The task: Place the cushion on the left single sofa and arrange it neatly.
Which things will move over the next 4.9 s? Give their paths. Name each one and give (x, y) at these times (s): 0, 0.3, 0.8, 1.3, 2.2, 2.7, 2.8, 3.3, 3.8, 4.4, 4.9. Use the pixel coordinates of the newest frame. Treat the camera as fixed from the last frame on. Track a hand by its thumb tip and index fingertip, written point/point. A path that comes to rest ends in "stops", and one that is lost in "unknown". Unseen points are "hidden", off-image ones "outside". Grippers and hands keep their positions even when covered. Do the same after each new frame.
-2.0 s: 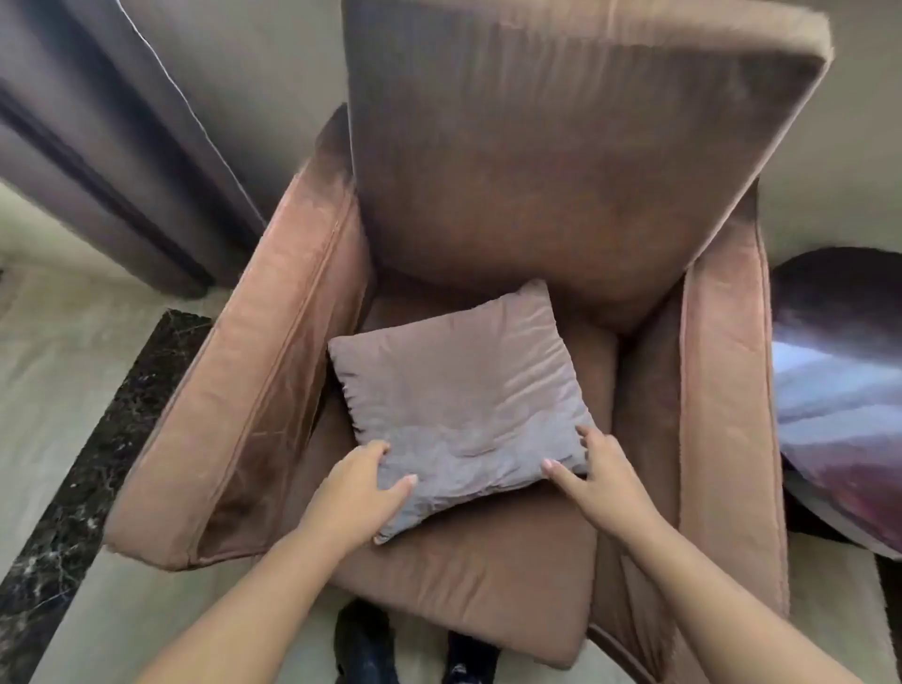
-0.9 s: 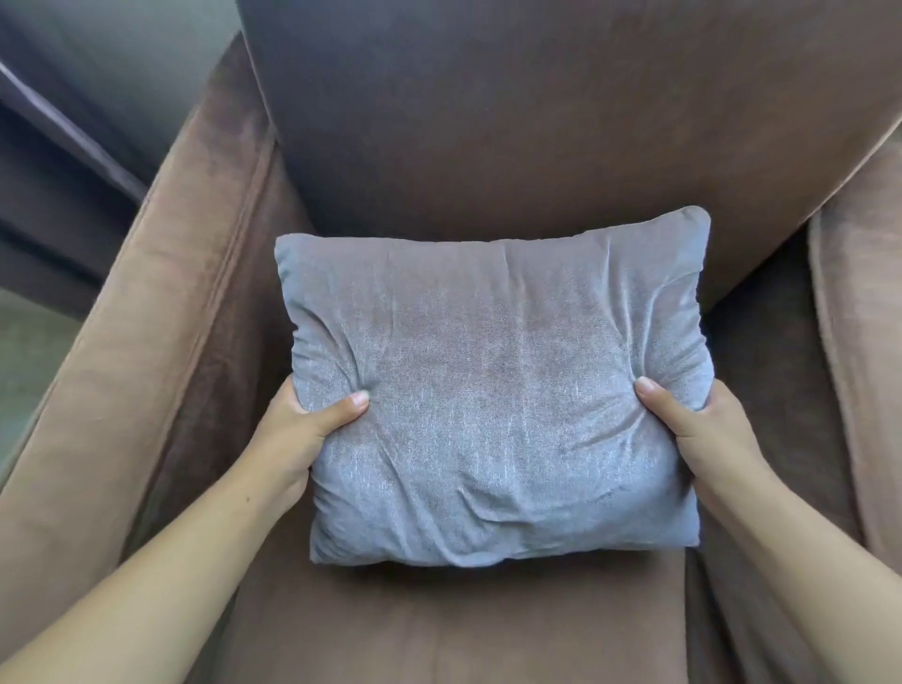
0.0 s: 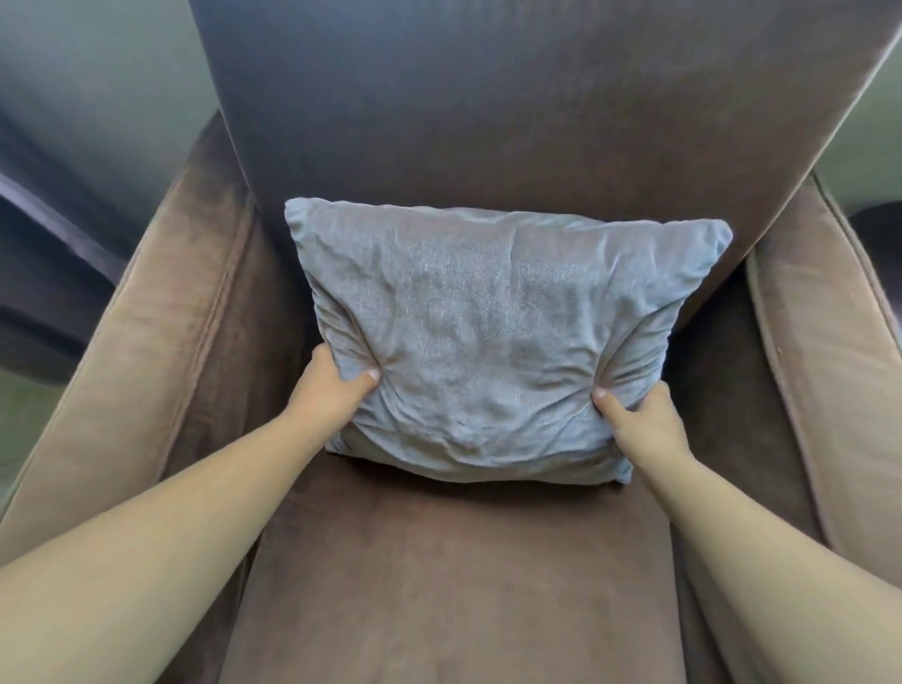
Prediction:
wrinkled gray velvet cushion: (493, 346) (491, 342) (491, 342) (491, 342) (491, 342) (468, 323) (462, 314) (440, 305) (426, 293) (446, 299) (455, 302)
left hand: (385, 364)/(351, 347) (419, 425)/(376, 366) (440, 528)/(402, 441) (398, 410)/(374, 376) (349, 433)/(336, 422) (339, 456)/(336, 452) (338, 459)/(330, 457) (327, 481)/(324, 481) (328, 448)/(329, 436) (368, 250)/(345, 257) (334, 256)/(323, 261)
right hand: (592, 386)/(625, 387) (577, 432)/(617, 407) (594, 504)/(613, 435) (474, 343)/(500, 294) (282, 234)/(299, 198) (304, 186)/(314, 194) (308, 169)/(317, 179) (324, 160)/(326, 166) (329, 202)/(340, 202) (506, 279)/(540, 273) (543, 276)/(558, 249)

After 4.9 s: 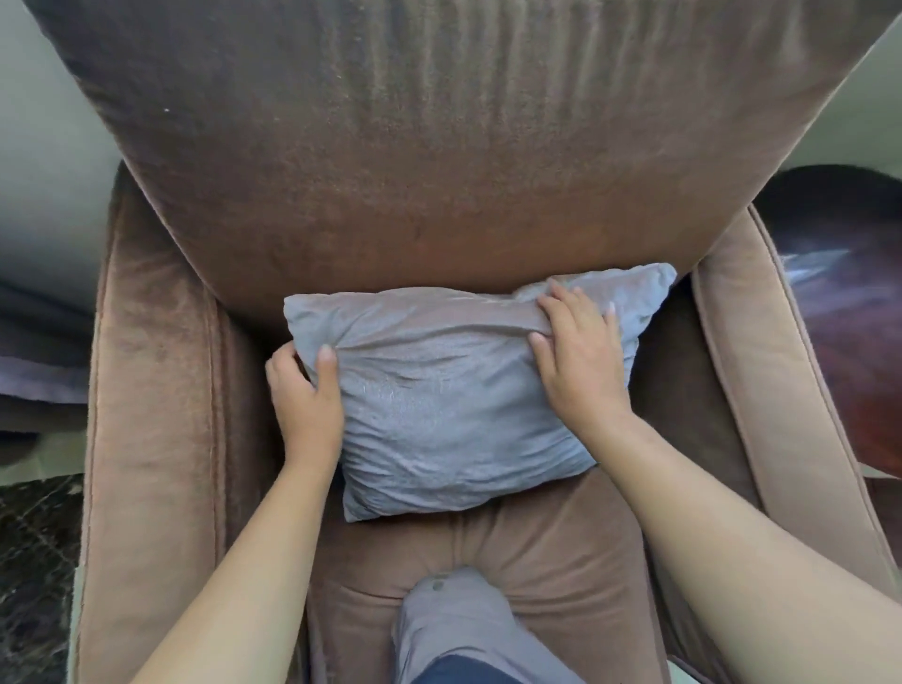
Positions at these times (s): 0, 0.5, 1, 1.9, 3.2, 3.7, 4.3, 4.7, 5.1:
wrinkled gray velvet cushion: (472, 395) (490, 374) (493, 386) (510, 379) (496, 360) (485, 369) (485, 385) stops
left hand: (327, 348)/(310, 346) (611, 405)/(631, 399) (576, 385)/(603, 352) (570, 443)/(613, 420) (454, 408)/(516, 381) (385, 392)/(471, 362) (542, 366)/(582, 327) (539, 363)/(544, 319) (588, 324)/(569, 297)
right hand: (536, 337)/(543, 304) (598, 422)/(623, 420) (568, 436)/(594, 430) (524, 469)/(605, 453) (431, 464)/(518, 446) (415, 488)/(493, 451) (592, 344)/(631, 297) (598, 350)/(622, 302) (541, 484)/(535, 482)

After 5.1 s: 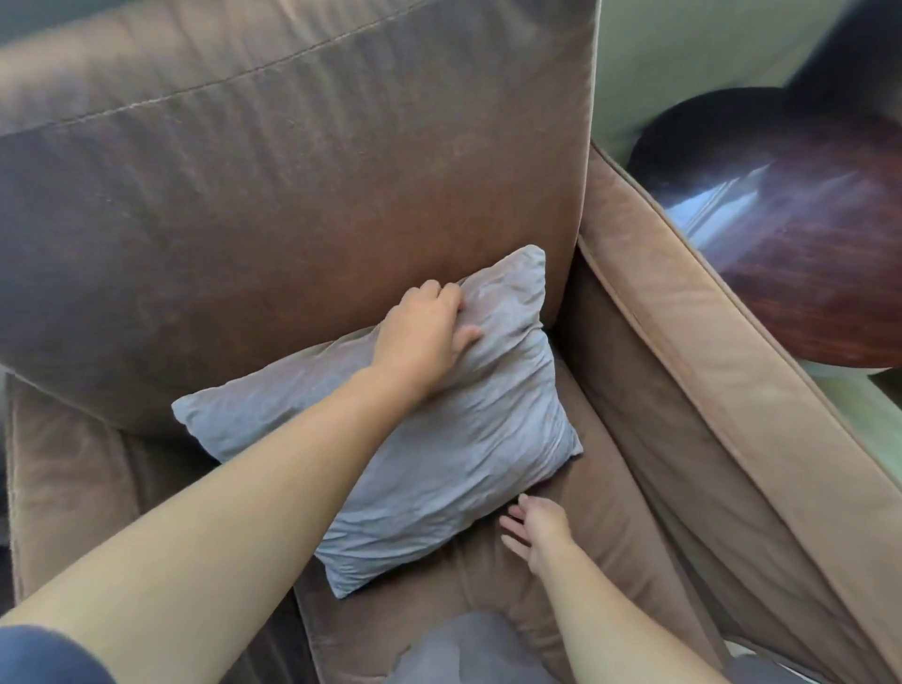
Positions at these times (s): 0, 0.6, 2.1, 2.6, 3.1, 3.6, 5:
wrinkled gray velvet cushion: (416, 423) (417, 423) (432, 413) (410, 425) (402, 431) (408, 433) (391, 428)
left hand: (477, 329)/(454, 310) (469, 311)/(454, 314) (339, 361)/(329, 366) (247, 415)/(245, 395) (186, 414)/(185, 408) (156, 440)/(164, 441) (339, 582)/(337, 579)
right hand: (519, 498)/(514, 499) (511, 503)/(509, 506) (406, 560)/(411, 564) (485, 424)/(486, 434) (511, 262)/(531, 248) (572, 258)/(583, 261) (190, 412)/(200, 398)

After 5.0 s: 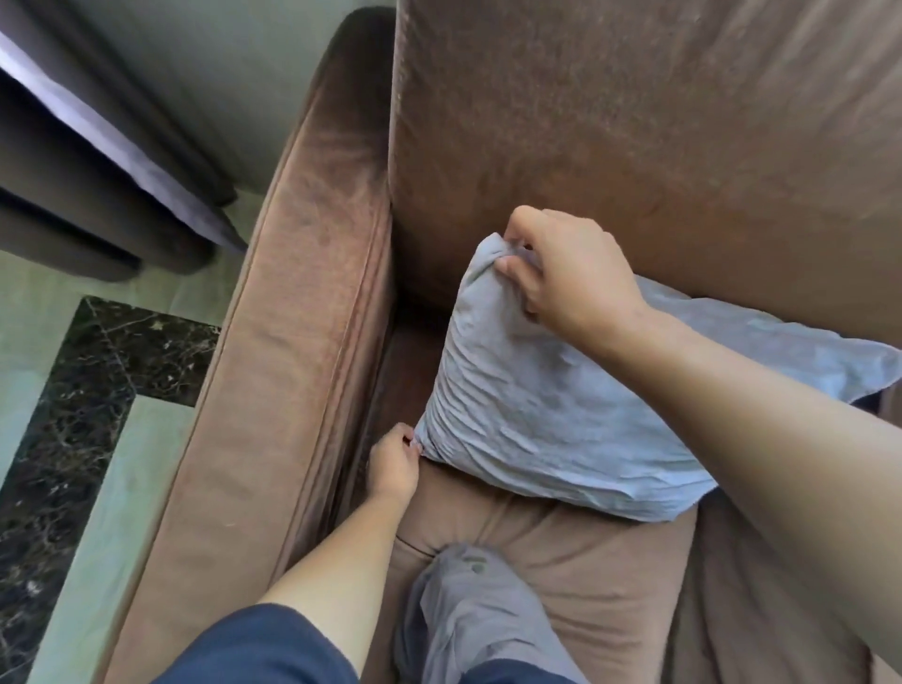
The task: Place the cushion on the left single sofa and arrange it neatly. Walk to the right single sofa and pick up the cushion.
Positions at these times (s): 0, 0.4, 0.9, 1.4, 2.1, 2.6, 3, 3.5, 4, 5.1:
wrinkled gray velvet cushion: (599, 388) (610, 382) (603, 387) (603, 387) (610, 396) (618, 401) stops
left hand: (416, 449)/(420, 447) (408, 465)/(406, 473) (465, 509)/(447, 515) (815, 450)/(810, 432) (898, 356)/(877, 350) (883, 390)/outside (579, 418)/(629, 347) (573, 404)/(598, 303) outside unknown
right hand: (502, 250)/(512, 243) (533, 212)/(545, 218) (614, 375)/(609, 334) (711, 538)/(713, 532) (666, 523)/(669, 536) (700, 524)/(698, 513) (644, 429)/(706, 350) (721, 444)/(803, 374) outside unknown

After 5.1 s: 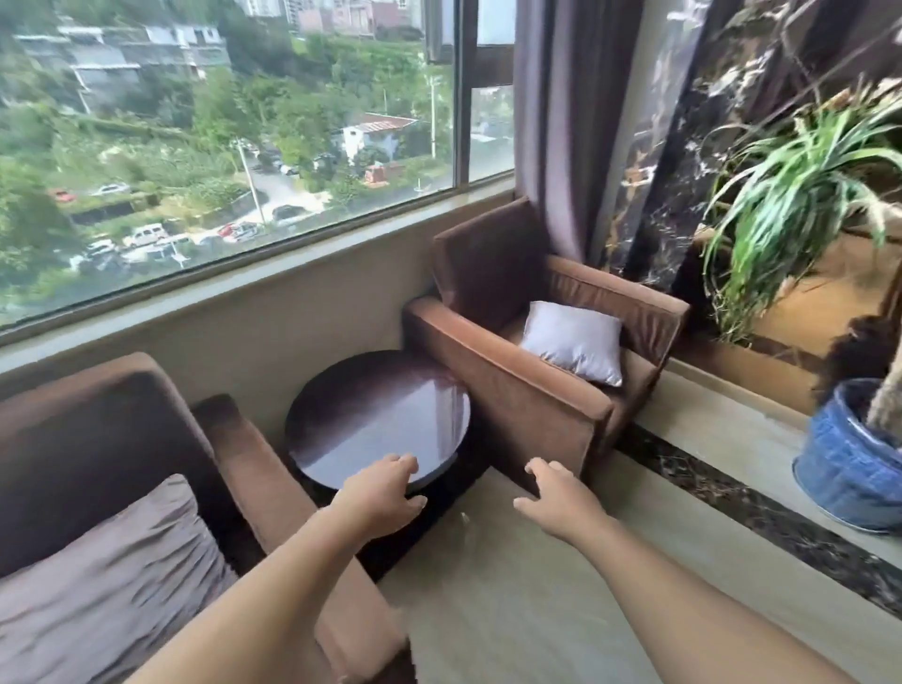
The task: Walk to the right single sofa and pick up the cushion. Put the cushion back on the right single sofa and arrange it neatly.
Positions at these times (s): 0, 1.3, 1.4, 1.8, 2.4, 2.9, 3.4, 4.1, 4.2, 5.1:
shiny silver-gray square cushion: (574, 340) (574, 340) (574, 340) (574, 340) (574, 340) (578, 335) (572, 314) (538, 291) (538, 291) (555, 268)
left hand: (424, 492)/(415, 467) (668, 309)/(655, 309) (667, 310)/(654, 311) (645, 312)/(631, 317) (591, 327)/(574, 341) (568, 341)/(560, 354) (560, 327)/(550, 330) (535, 305)/(515, 310) (534, 306)/(515, 310) (540, 266)/(517, 260)
right hand: (514, 497)/(527, 472) (708, 308)/(707, 307) (703, 304)/(702, 304) (670, 300)/(663, 299) (601, 302)/(598, 299) (573, 317)/(570, 322) (576, 302)/(567, 297) (558, 292)/(550, 287) (557, 292)/(550, 287) (553, 257)/(537, 245)

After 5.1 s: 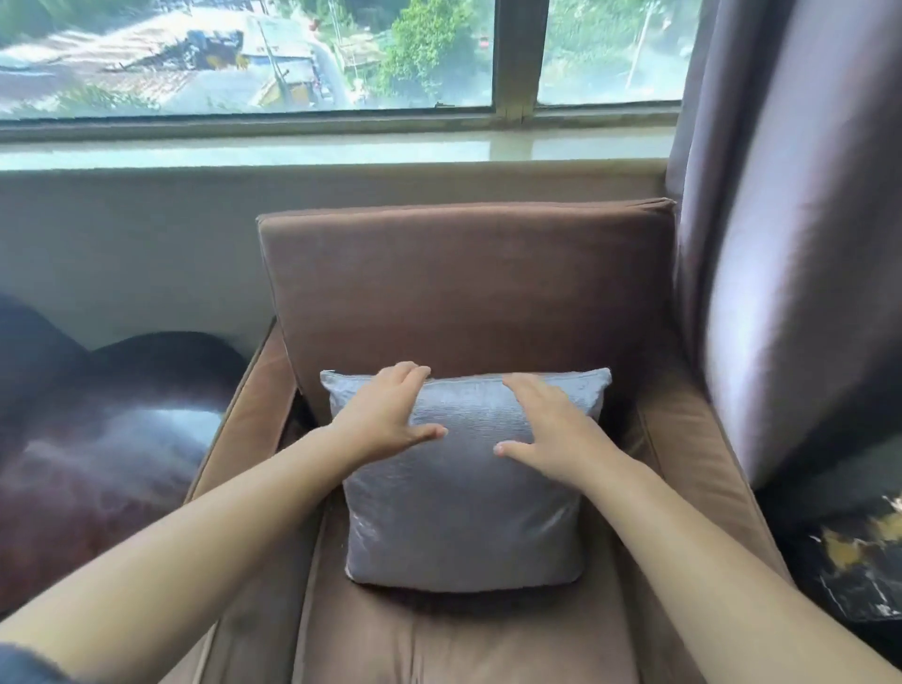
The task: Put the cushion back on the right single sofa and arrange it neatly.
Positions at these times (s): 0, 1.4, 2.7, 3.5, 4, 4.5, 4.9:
shiny silver-gray square cushion: (465, 477) (449, 455) (445, 451) (447, 442) (463, 448) (477, 454) (455, 444)
left hand: (446, 433)/(427, 371) (381, 411)/(355, 391) (393, 535)/(366, 535) (467, 518)/(461, 510) unknown
right hand: (493, 444)/(502, 371) (542, 424)/(558, 389) (352, 433)/(348, 432) (517, 471)/(553, 424) unknown

